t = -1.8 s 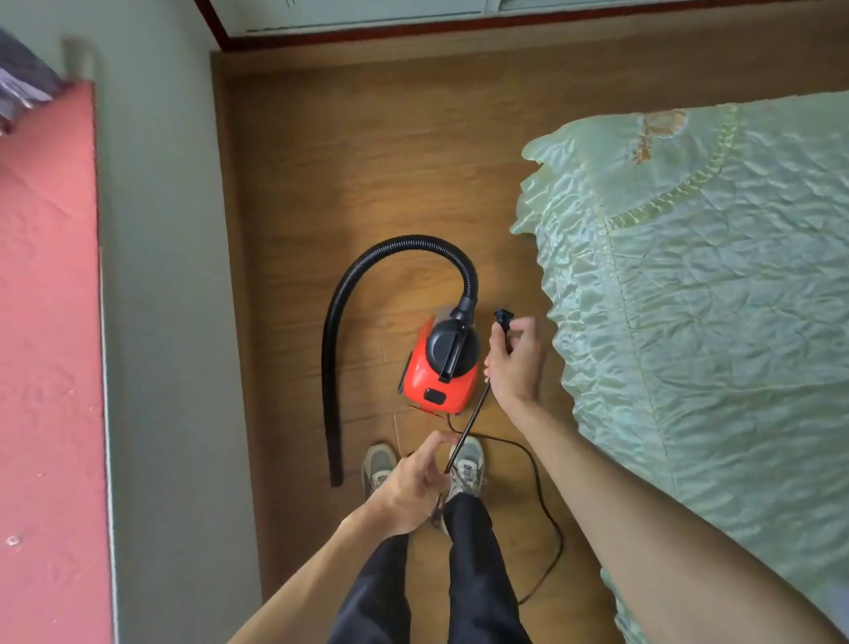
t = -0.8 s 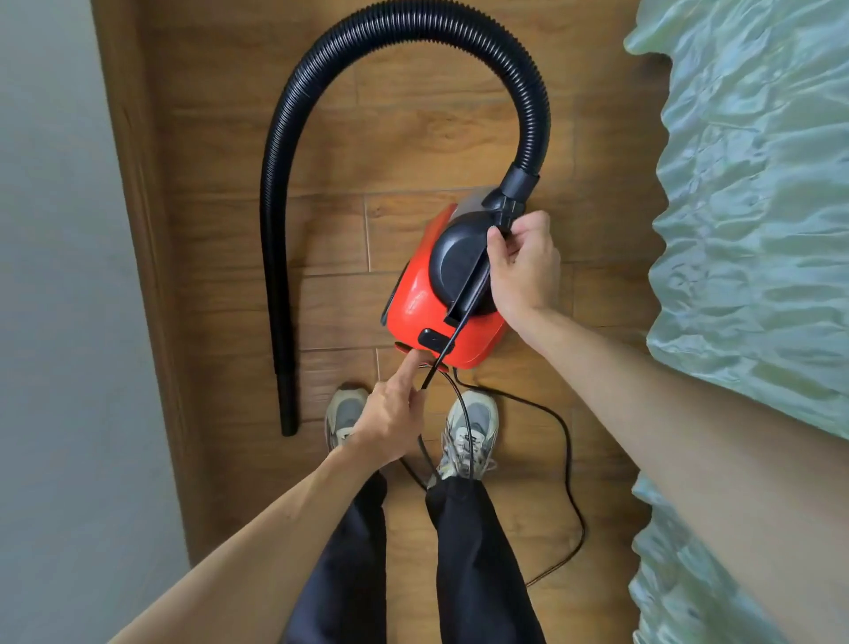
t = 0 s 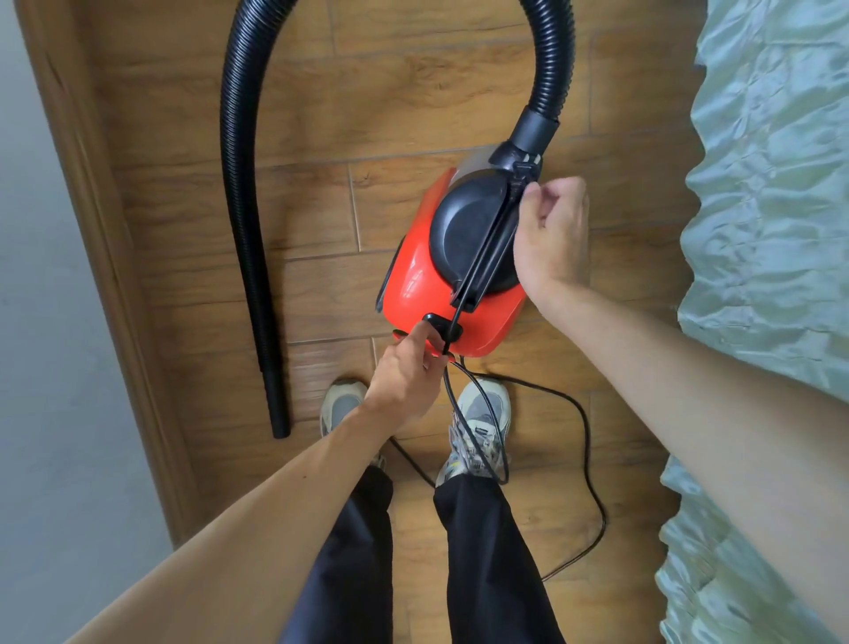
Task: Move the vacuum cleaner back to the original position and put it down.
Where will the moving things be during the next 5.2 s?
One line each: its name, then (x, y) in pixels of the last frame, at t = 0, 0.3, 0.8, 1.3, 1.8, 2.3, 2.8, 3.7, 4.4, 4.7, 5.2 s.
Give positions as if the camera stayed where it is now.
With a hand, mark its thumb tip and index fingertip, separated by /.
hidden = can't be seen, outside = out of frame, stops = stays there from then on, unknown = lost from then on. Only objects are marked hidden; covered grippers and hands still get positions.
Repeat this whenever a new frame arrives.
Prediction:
red and black vacuum cleaner with hose: (463, 259) (463, 259) (463, 259) (463, 259) (460, 244) (455, 234) (445, 174) hidden hidden hidden hidden
black power cord with plug: (448, 365) (473, 373) (473, 373) (473, 373) (477, 373) (531, 349) (427, 342) hidden hidden hidden hidden
left hand: (439, 353)/(439, 344) (434, 353)/(429, 344) (377, 363)/(369, 347) (319, 253)/(303, 231) (229, 118)/(194, 81) (256, 114)/(246, 86) (141, 21)/(107, 2) unknown
right hand: (538, 186)/(541, 196) (522, 363)/(518, 340) (516, 337)/(512, 310) (520, 215)/(533, 213) (486, 197)/(529, 208) (496, 192)/(524, 196) (491, 111)/(520, 112) unknown

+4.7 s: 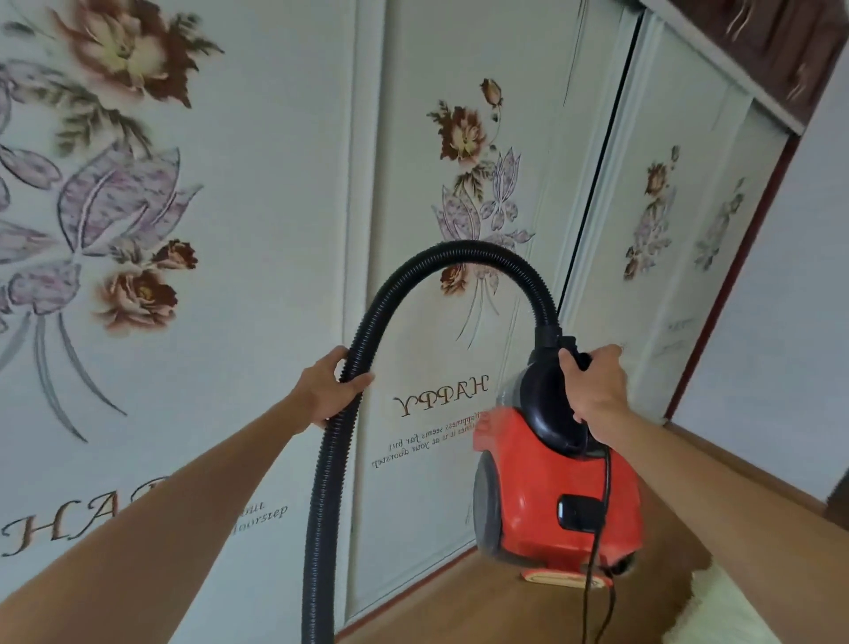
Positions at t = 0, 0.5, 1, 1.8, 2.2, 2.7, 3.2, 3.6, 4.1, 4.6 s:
red and black vacuum cleaner with hose: (554, 475) (601, 433) (648, 383) (711, 369) (743, 379) (786, 367) (794, 357) (796, 354) (800, 360) (790, 373)
black power cord with plug: (590, 571) (614, 501) (651, 442) (720, 431) (746, 440) (781, 419) (790, 404) (788, 398) (793, 399) (775, 408)
left hand: (373, 371)/(359, 355) (472, 342)/(463, 333) (554, 311)/(544, 307) (646, 305)/(642, 304) (685, 315)/(681, 313) (723, 317)/(718, 313) (738, 312)/(733, 309) (749, 318)/(744, 316) (755, 323)/(750, 321) (752, 335)/(747, 334)
right hand: (565, 347)/(588, 356) (623, 345)/(643, 357) (675, 318)/(689, 329) (751, 323)/(764, 333) (785, 339)/(797, 346) (817, 332)/(830, 339) (825, 325)/(836, 332) (827, 325)/(835, 330) (825, 335)/(835, 339) (809, 356)/(816, 360)

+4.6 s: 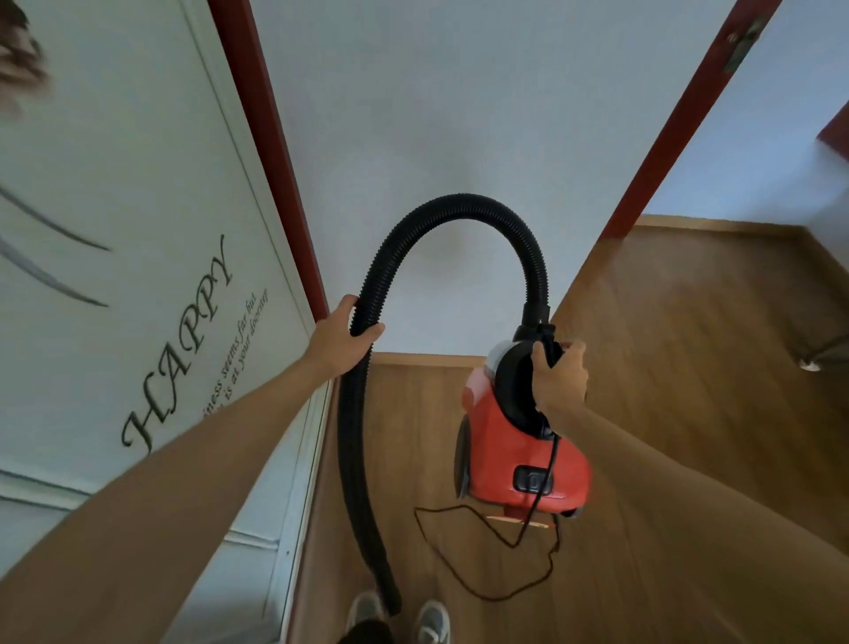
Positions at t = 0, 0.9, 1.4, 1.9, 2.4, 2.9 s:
red and black vacuum cleaner with hose: (520, 436) (473, 358) (473, 381) (462, 397) (449, 398) (446, 397)
black power cord with plug: (520, 538) (464, 408) (483, 415) (484, 424) (476, 422) (475, 424)
left hand: (384, 320)/(367, 307) (407, 314)/(402, 308) (410, 366)/(403, 362) (406, 395)/(400, 391) (400, 395)/(393, 392) (387, 388)/(379, 384)
right hand: (538, 343)/(555, 350) (495, 313)/(506, 317) (479, 353)/(488, 353) (464, 372)/(471, 373) (452, 373)/(459, 374) (449, 376)/(457, 375)

